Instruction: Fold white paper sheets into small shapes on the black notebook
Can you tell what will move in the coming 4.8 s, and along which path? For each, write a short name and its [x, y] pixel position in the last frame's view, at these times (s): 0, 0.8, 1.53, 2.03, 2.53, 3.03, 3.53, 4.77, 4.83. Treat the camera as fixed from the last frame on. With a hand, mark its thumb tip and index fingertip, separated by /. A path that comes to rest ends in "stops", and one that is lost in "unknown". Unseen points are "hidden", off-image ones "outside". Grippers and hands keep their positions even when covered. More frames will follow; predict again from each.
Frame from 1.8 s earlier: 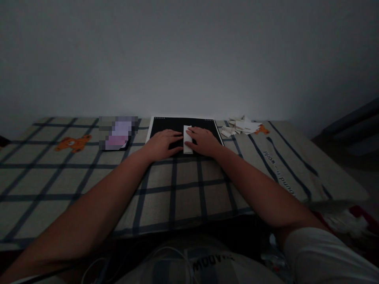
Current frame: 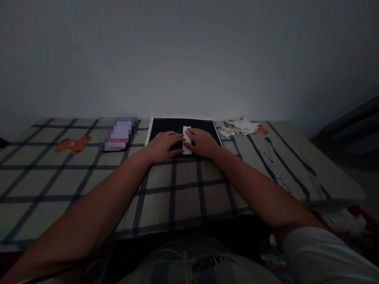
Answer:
left hand: [182, 151]/[185, 140] [184, 142]/[185, 141] [184, 141]/[185, 138] [184, 141]/[185, 139] [185, 142]/[185, 139] [185, 142]/[185, 139] [186, 144]/[187, 140] [176, 135]/[171, 122] [170, 132]/[162, 120]
right hand: [185, 143]/[185, 133] [183, 143]/[184, 133] [183, 142]/[184, 132] [191, 135]/[187, 132] [190, 136]/[188, 136] [188, 139]/[186, 133] [188, 142]/[185, 134] stops

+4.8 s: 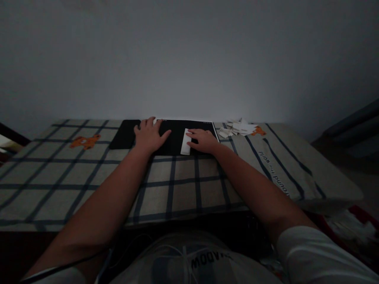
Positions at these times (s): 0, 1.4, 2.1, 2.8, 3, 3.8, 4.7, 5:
left hand: [171, 131]/[165, 121] [184, 145]/[186, 141] [183, 151]/[186, 141] [183, 149]/[186, 140] [183, 149]/[187, 140] [182, 148]/[187, 141] [182, 148]/[188, 141] [185, 145]/[187, 142]

